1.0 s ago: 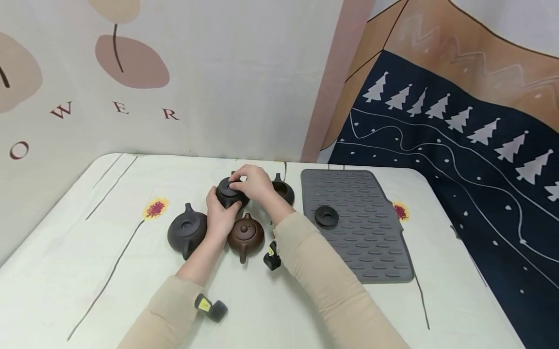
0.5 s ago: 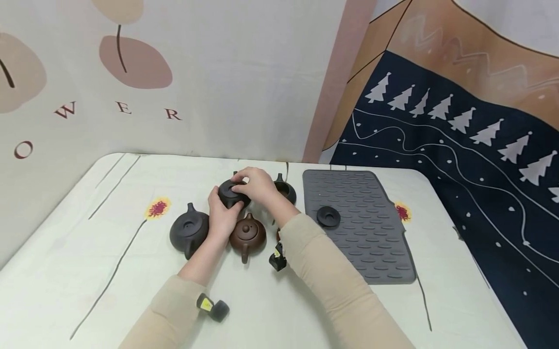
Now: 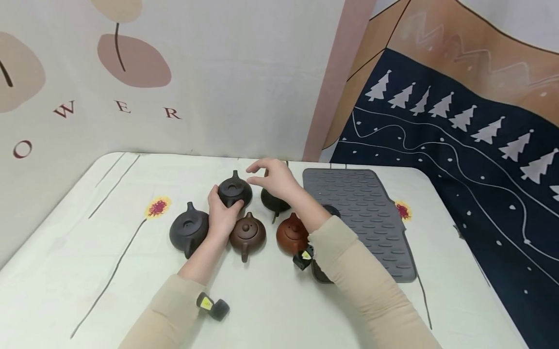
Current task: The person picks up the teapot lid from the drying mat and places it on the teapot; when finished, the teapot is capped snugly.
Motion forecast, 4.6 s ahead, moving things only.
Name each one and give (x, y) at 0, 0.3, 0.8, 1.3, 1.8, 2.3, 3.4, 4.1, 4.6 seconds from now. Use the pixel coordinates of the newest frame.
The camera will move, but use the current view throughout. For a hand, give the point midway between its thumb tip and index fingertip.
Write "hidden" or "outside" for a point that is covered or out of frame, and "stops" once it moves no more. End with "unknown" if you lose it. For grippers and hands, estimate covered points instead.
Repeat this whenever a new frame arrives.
round black teapot lid: (330, 213) (330, 213) (330, 213) (330, 213) (330, 213) (328, 215) (328, 216) (319, 199) (305, 184)
left hand: (219, 191) (219, 192) (220, 191) (229, 182) (246, 185) (253, 186) (261, 193) stops
right hand: (239, 176) (252, 175) (283, 183) (311, 194) (324, 207) (324, 215) (323, 215) (315, 197) (300, 184)

